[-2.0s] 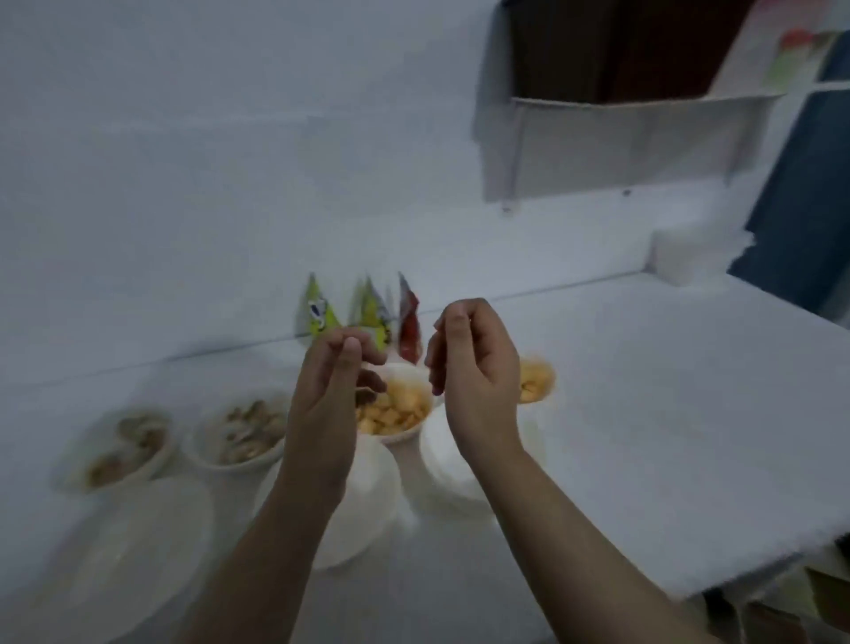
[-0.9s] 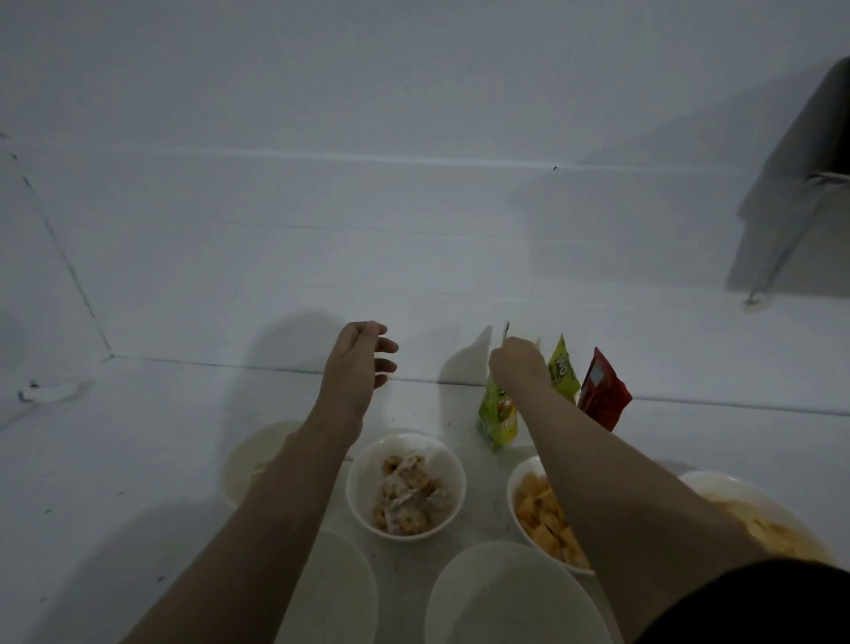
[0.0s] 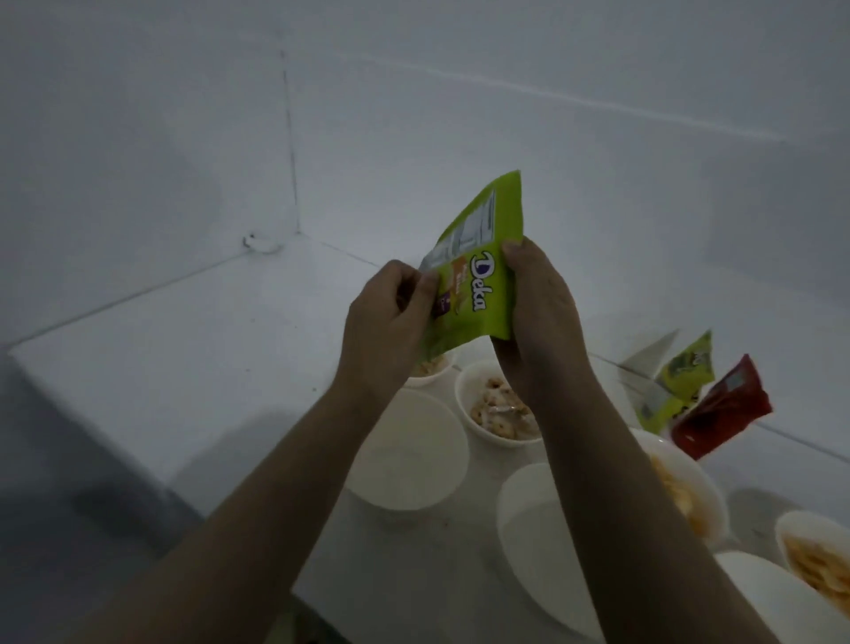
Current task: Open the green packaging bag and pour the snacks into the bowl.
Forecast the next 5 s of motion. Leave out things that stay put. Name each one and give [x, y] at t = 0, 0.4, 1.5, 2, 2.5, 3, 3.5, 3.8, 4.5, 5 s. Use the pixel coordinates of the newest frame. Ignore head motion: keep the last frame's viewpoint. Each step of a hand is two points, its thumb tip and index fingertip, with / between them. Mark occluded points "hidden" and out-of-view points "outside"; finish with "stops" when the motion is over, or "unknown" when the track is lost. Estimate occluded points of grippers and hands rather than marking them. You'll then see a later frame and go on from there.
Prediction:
green Deka snack bag: [471, 270] [334, 303] [209, 350] [217, 349] [223, 345] [226, 337] [235, 298] [253, 297] [307, 314] [333, 312]
left hand: [429, 269]/[425, 298] [327, 272]/[320, 292] [270, 307]/[243, 321] [267, 309]/[251, 325] [275, 311]/[258, 325] [267, 302]/[245, 314] [247, 275]/[243, 298] [276, 318]/[290, 326] [319, 295]/[342, 306] [336, 275]/[332, 289]
right hand: [503, 250]/[475, 254] [370, 279]/[348, 278] [272, 318]/[262, 333] [273, 322]/[268, 340] [267, 334]/[271, 356] [276, 323]/[272, 340] [288, 301]/[289, 322] [255, 284]/[257, 308] [336, 318]/[327, 338] [405, 298]/[408, 288]

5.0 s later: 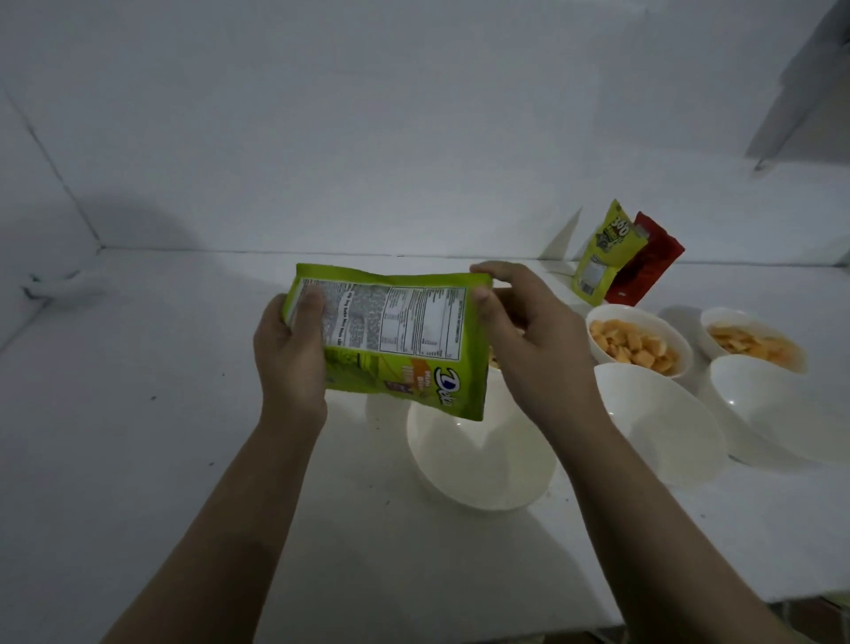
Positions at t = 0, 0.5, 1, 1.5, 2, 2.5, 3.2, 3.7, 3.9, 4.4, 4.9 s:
green Deka snack bag: [389, 339] [402, 346] [414, 355] [416, 357] [419, 365] [446, 341] [482, 368] [499, 364] [497, 355] [494, 331] [455, 306]
left hand: [312, 289]/[323, 308] [334, 283]/[324, 333] [349, 283]/[332, 337] [360, 285]/[340, 338] [372, 286]/[342, 334] [399, 309]/[381, 284] [465, 304]/[458, 294] [470, 317]/[467, 303] [468, 336]/[465, 312] [451, 295]/[469, 283] [417, 263]/[428, 255]
right hand: [483, 284]/[470, 270] [492, 342]/[480, 345] [502, 353]/[491, 360] [507, 357]/[496, 361] [496, 362]/[481, 365] [521, 340]/[496, 349] [563, 306]/[535, 285] [539, 327]/[537, 308] [542, 315]/[543, 297] [538, 295]/[534, 278] [484, 357]/[476, 340]

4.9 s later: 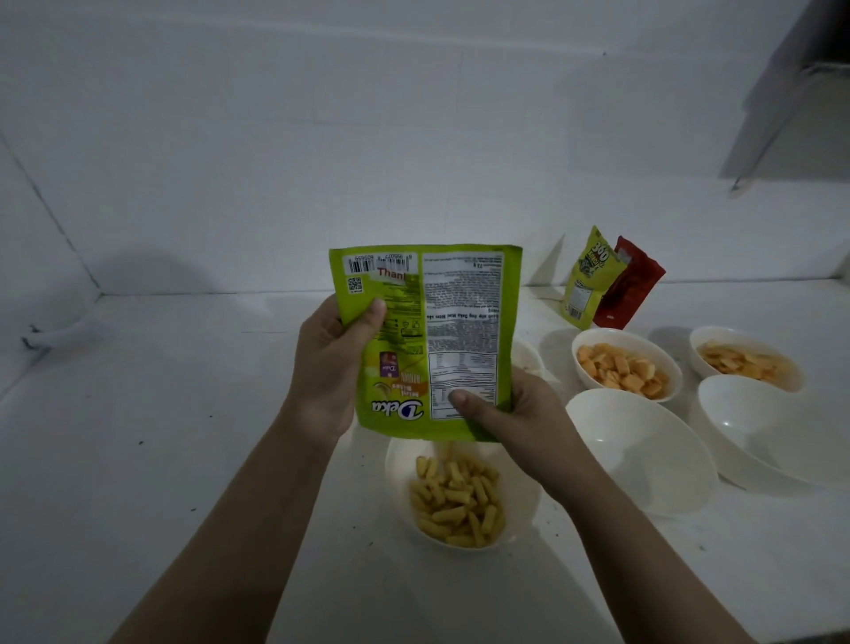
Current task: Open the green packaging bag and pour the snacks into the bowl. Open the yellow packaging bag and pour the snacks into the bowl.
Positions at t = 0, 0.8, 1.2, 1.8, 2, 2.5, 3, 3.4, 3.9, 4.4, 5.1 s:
green Deka snack bag: [425, 341] [488, 295] [813, 340] outside outside outside outside outside outside hidden hidden
left hand: [383, 302]/[393, 294] [372, 312]/[376, 312] [638, 373]/[639, 376] outside outside outside outside outside outside outside [602, 219]/[615, 219]
right hand: [454, 391]/[446, 373] [531, 386]/[530, 367] outside outside outside outside outside outside outside outside [652, 212]/[642, 222]

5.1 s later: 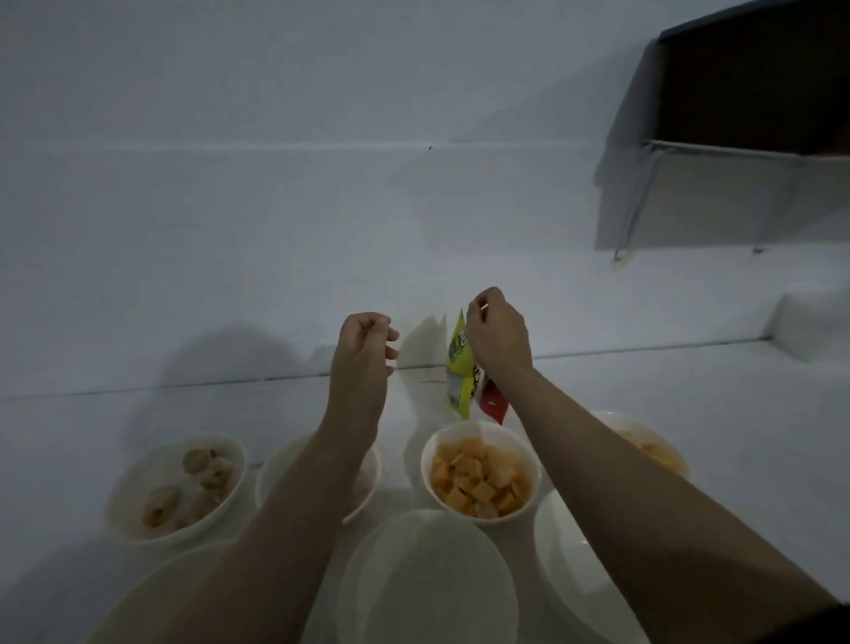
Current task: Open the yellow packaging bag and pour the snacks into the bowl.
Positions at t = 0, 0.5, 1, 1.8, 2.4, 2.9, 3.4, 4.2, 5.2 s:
yellow 360 Kuaci snack bag: [461, 364] [452, 367] [514, 319] outside outside outside outside outside outside
left hand: [378, 322]/[391, 321] [354, 320]/[365, 320] [441, 312]/[460, 315] outside outside outside outside outside [743, 430]/[783, 444]
right hand: [477, 301]/[475, 310] [462, 334]/[459, 341] [551, 277]/[560, 312] outside outside outside outside outside outside

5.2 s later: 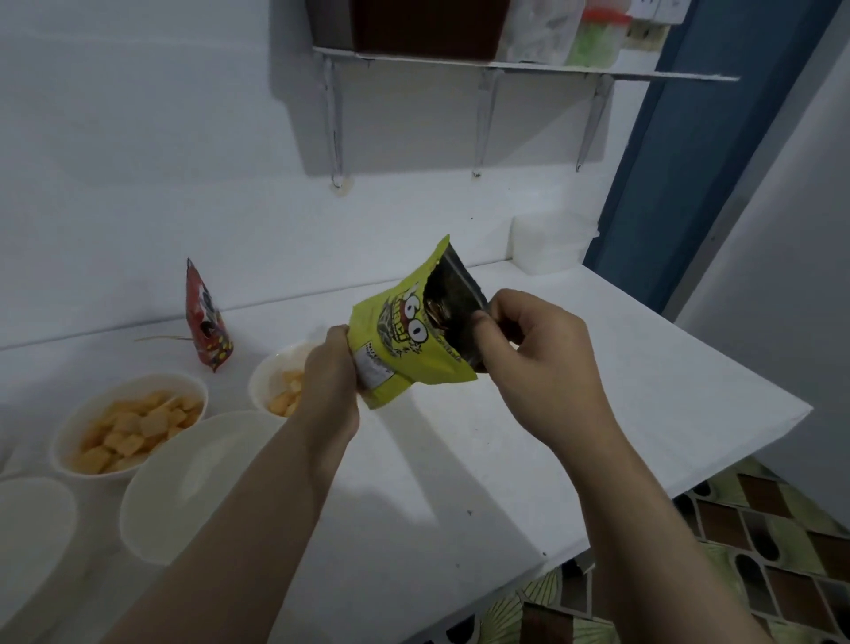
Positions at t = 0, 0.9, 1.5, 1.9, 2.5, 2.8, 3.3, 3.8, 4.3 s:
yellow 360 Kuaci snack bag: [414, 327] outside outside outside outside outside outside outside outside
left hand: [346, 336]/[371, 343] outside outside outside outside outside outside outside outside
right hand: [483, 315]/[495, 350] outside outside outside outside outside outside outside outside

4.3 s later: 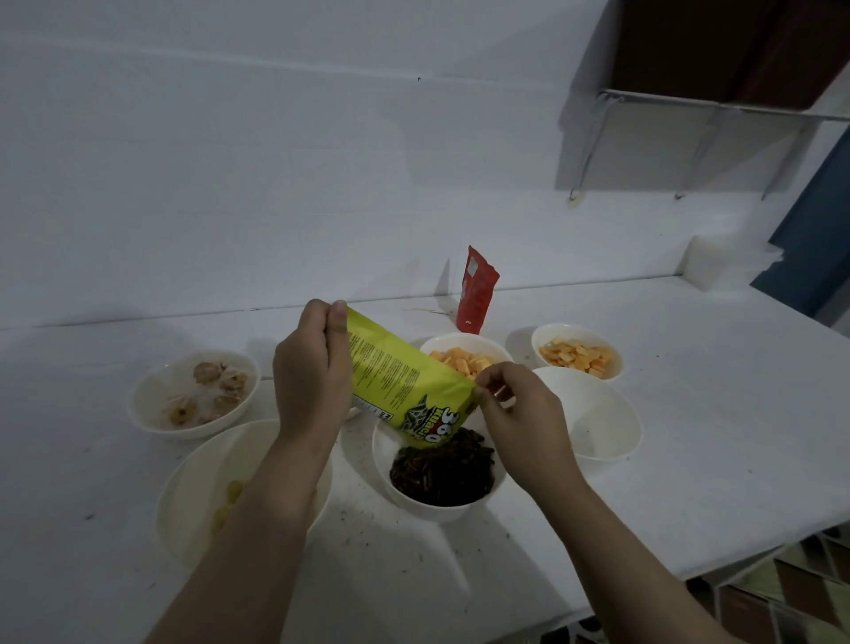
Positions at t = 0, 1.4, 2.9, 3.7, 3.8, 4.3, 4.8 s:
yellow 360 Kuaci snack bag: [404, 378] [446, 392] [455, 326] [447, 310] [466, 309] [792, 331] outside
left hand: [337, 304]/[337, 343] [420, 325]/[431, 333] [426, 361]/[429, 341] [412, 320]/[414, 304] [434, 325]/[433, 307] [681, 354]/[693, 361] outside
right hand: [477, 392]/[472, 392] [517, 350]/[480, 348] [490, 308]/[489, 295] [516, 350]/[512, 340] [522, 359]/[514, 345] [849, 405]/[836, 392] outside

